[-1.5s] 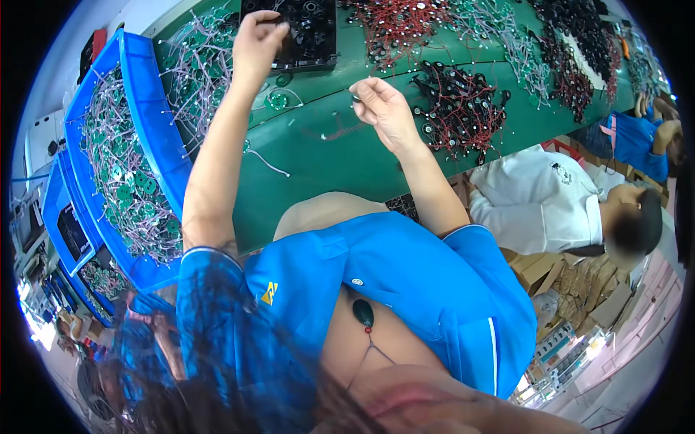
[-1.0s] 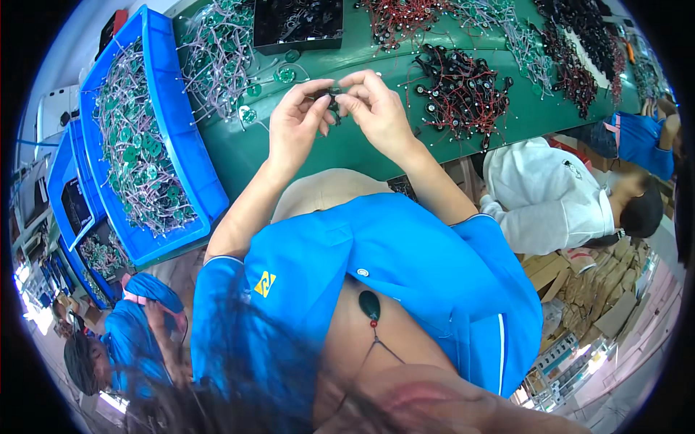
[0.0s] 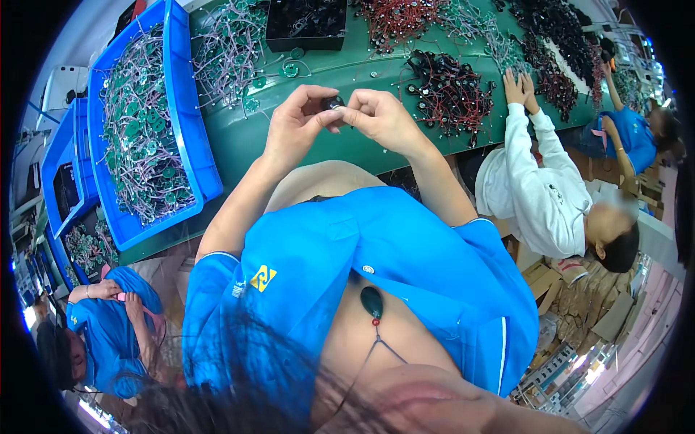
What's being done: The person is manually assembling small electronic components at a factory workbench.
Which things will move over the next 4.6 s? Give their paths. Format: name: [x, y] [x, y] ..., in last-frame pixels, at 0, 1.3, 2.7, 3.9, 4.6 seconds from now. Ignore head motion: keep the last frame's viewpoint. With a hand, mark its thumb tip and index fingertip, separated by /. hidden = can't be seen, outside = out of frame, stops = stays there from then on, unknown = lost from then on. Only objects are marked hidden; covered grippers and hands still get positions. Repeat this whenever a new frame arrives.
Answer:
black round plastic housing: [333, 103] [332, 109] [325, 146] [322, 137] [326, 137]
small disc with red-black wire: [336, 105] [335, 112] [327, 148] hidden [328, 138]
left hand: [335, 111]/[335, 95] [330, 115]/[334, 99] [323, 149]/[329, 128] [316, 139]/[325, 127] [330, 146]/[328, 127]
right hand: [341, 114]/[352, 124] [343, 123]/[349, 124] [347, 161]/[350, 159] [335, 148]/[342, 148] [336, 141]/[333, 153]

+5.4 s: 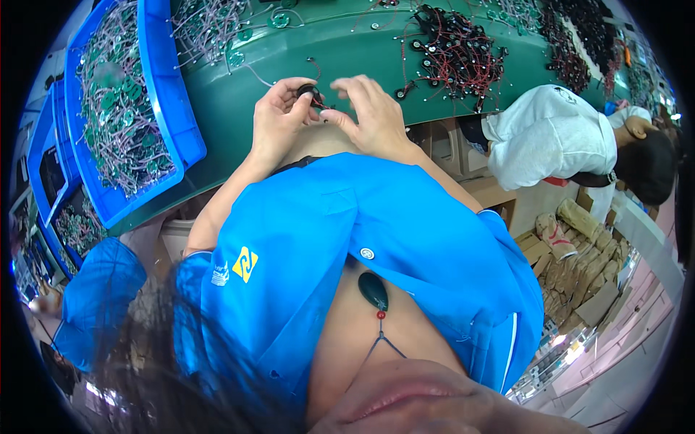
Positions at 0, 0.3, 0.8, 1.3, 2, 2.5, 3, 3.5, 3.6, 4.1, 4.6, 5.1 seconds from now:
black round plastic housing: [308, 93] [333, 82] hidden hidden hidden hidden hidden hidden hidden hidden hidden hidden
small disc with red-black wire: [311, 95] [333, 82] hidden hidden hidden hidden hidden hidden hidden hidden hidden hidden
black round plastic housing: hidden hidden hidden hidden hidden [321, 17] [316, 67] [324, 75] [323, 80] [322, 83] [331, 81] [432, 25]
small disc with red-black wire: [311, 60] [311, 60] [311, 60] [319, 52] [327, 39] [346, 26] [317, 75] [326, 85] [325, 89] [325, 91] [332, 84] [431, 21]
left hand: [311, 95]/[314, 82] [322, 85]/[325, 77] [289, 72]/[288, 66] outside outside [317, 11]/[321, 3] [305, 66]/[310, 64] [320, 82]/[320, 75] [326, 87]/[322, 76] [323, 84]/[326, 75] [330, 80]/[333, 74] [275, 62]/[273, 56]
right hand: [327, 111]/[337, 94] [350, 93]/[352, 80] [338, 64]/[349, 48] [320, 61]/[325, 60] [327, 49]/[329, 56] [345, 38]/[347, 44] [322, 79]/[331, 83] [331, 89]/[340, 93] [332, 91]/[340, 93] [338, 103]/[344, 95] [342, 92]/[349, 88] [429, 31]/[440, 25]

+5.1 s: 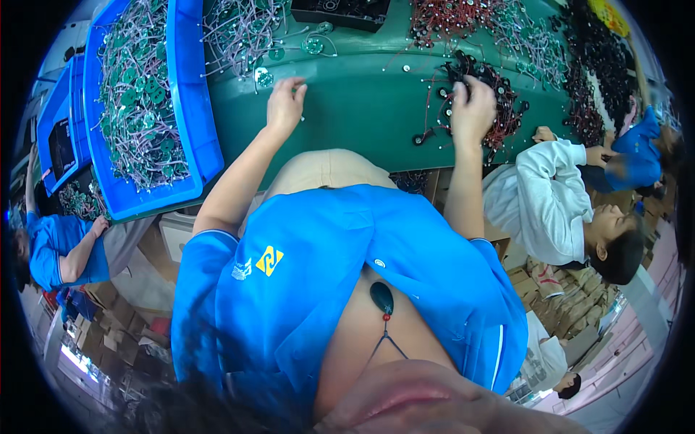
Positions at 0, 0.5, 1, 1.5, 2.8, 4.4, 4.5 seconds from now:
black round plastic housing: hidden hidden outside [320, 76] [338, 112] [373, 104] [385, 97]
small disc with red-black wire: hidden hidden hidden [414, 34] [343, 115] [373, 105] [385, 99]
left hand: [303, 88]/[300, 81] [329, 11]/outside [320, 6]/outside [322, 79]/[321, 68] [329, 115]/[342, 98] [359, 109]/[357, 92] [361, 107]/[359, 89]
right hand: [457, 84]/[469, 79] [340, 76]/[340, 74] [403, 72]/[402, 72] [409, 40]/[417, 36] [348, 126]/[355, 125] [381, 112]/[388, 106] [390, 106]/[397, 102]

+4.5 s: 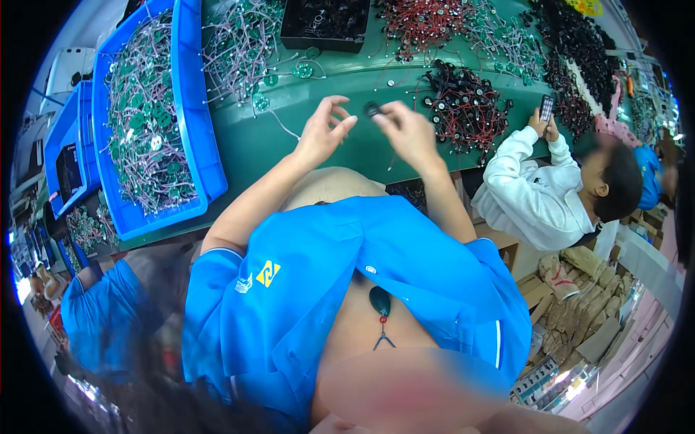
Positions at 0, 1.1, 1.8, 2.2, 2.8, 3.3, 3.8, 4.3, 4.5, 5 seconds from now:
black round plastic housing: hidden hidden [308, 69] [325, 77] [319, 106] [328, 119] [327, 126] [321, 118] [325, 123] [454, 94]
small disc with red-black wire: hidden hidden [396, 23] [395, 45] [326, 110] [331, 122] [329, 128] [323, 120] [327, 124] [454, 94]
left hand: [351, 120]/[348, 105] [312, 46]/[315, 34] [304, 64]/[310, 57] [321, 77]/[327, 63] [312, 110]/[320, 86] [327, 132]/[325, 104] [329, 136]/[329, 116] [324, 121]/[323, 109] [326, 124]/[328, 113] [325, 134]/[322, 116]
right hand: [377, 117]/[384, 113] [416, 59]/[416, 59] [393, 20]/[396, 25] [392, 47]/[395, 46] [332, 117]/[336, 116] [336, 130]/[341, 138] [335, 135]/[350, 145] [341, 136]/[346, 121] [335, 142]/[344, 134] [445, 95]/[459, 91]

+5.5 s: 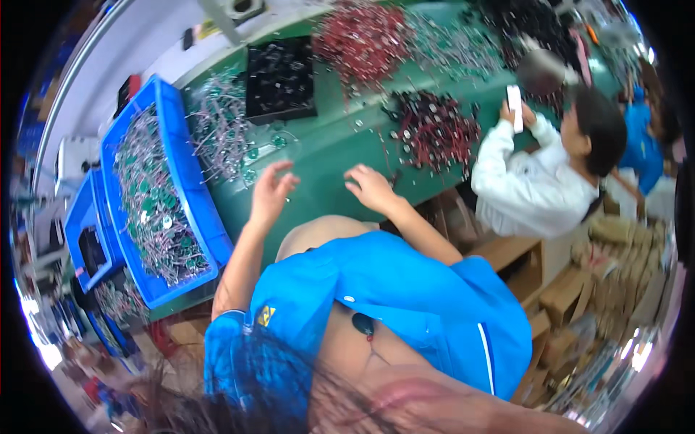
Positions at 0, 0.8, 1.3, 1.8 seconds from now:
right hand: [348, 187]/[347, 178] [355, 182]/[355, 174] [341, 188]/[341, 181] [330, 154]/[332, 153]

